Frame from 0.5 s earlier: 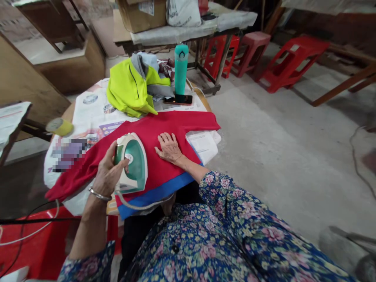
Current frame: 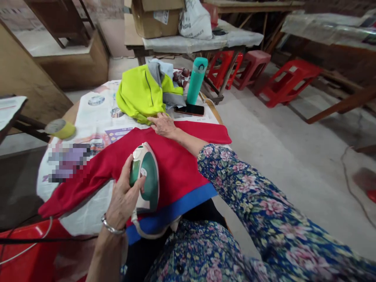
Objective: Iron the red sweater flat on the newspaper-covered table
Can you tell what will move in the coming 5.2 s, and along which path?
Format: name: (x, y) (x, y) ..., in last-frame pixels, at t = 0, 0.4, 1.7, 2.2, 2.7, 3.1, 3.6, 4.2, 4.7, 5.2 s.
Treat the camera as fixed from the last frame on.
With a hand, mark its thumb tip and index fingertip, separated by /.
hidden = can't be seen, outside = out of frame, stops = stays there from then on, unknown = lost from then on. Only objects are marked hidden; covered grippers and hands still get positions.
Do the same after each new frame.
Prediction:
green and white iron: (145, 178) (145, 177) (155, 147) (133, 150) (136, 151) (138, 152) (144, 180) (147, 208) (140, 165) (153, 164)
left hand: (144, 174)/(133, 154) (144, 179)/(133, 159) (158, 133)/(156, 128) (132, 132)/(126, 131) unknown
right hand: (152, 126)/(146, 120) (149, 116)/(145, 110) (168, 150)/(170, 138) (168, 150)/(174, 136) (169, 150)/(175, 136) (171, 150)/(176, 138) (172, 147)/(175, 135) stops

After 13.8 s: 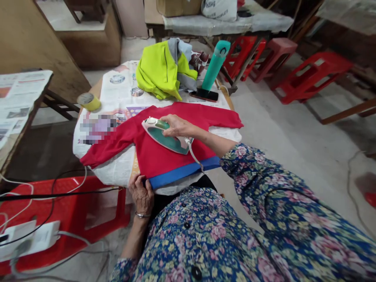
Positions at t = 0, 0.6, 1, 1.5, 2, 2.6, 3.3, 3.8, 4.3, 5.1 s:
green and white iron: (166, 135) (170, 169) (174, 176) (168, 144) (159, 122) (170, 157) (188, 162) (176, 176) (228, 158) (207, 126)
left hand: (144, 181)/(144, 177) (141, 183)/(139, 178) (136, 183)/(138, 178) (145, 172)/(145, 158) (145, 172)/(145, 158) (143, 167)/(141, 156) (136, 165)/(138, 155) (136, 164)/(134, 152) unknown
right hand: (165, 136)/(163, 131) (177, 171)/(164, 169) (182, 177)/(169, 175) (168, 145)/(163, 141) (156, 119)/(152, 116) (169, 156)/(165, 151) (186, 163)/(179, 155) (177, 181)/(167, 167) (229, 157)/(225, 150) (206, 125)/(206, 120)

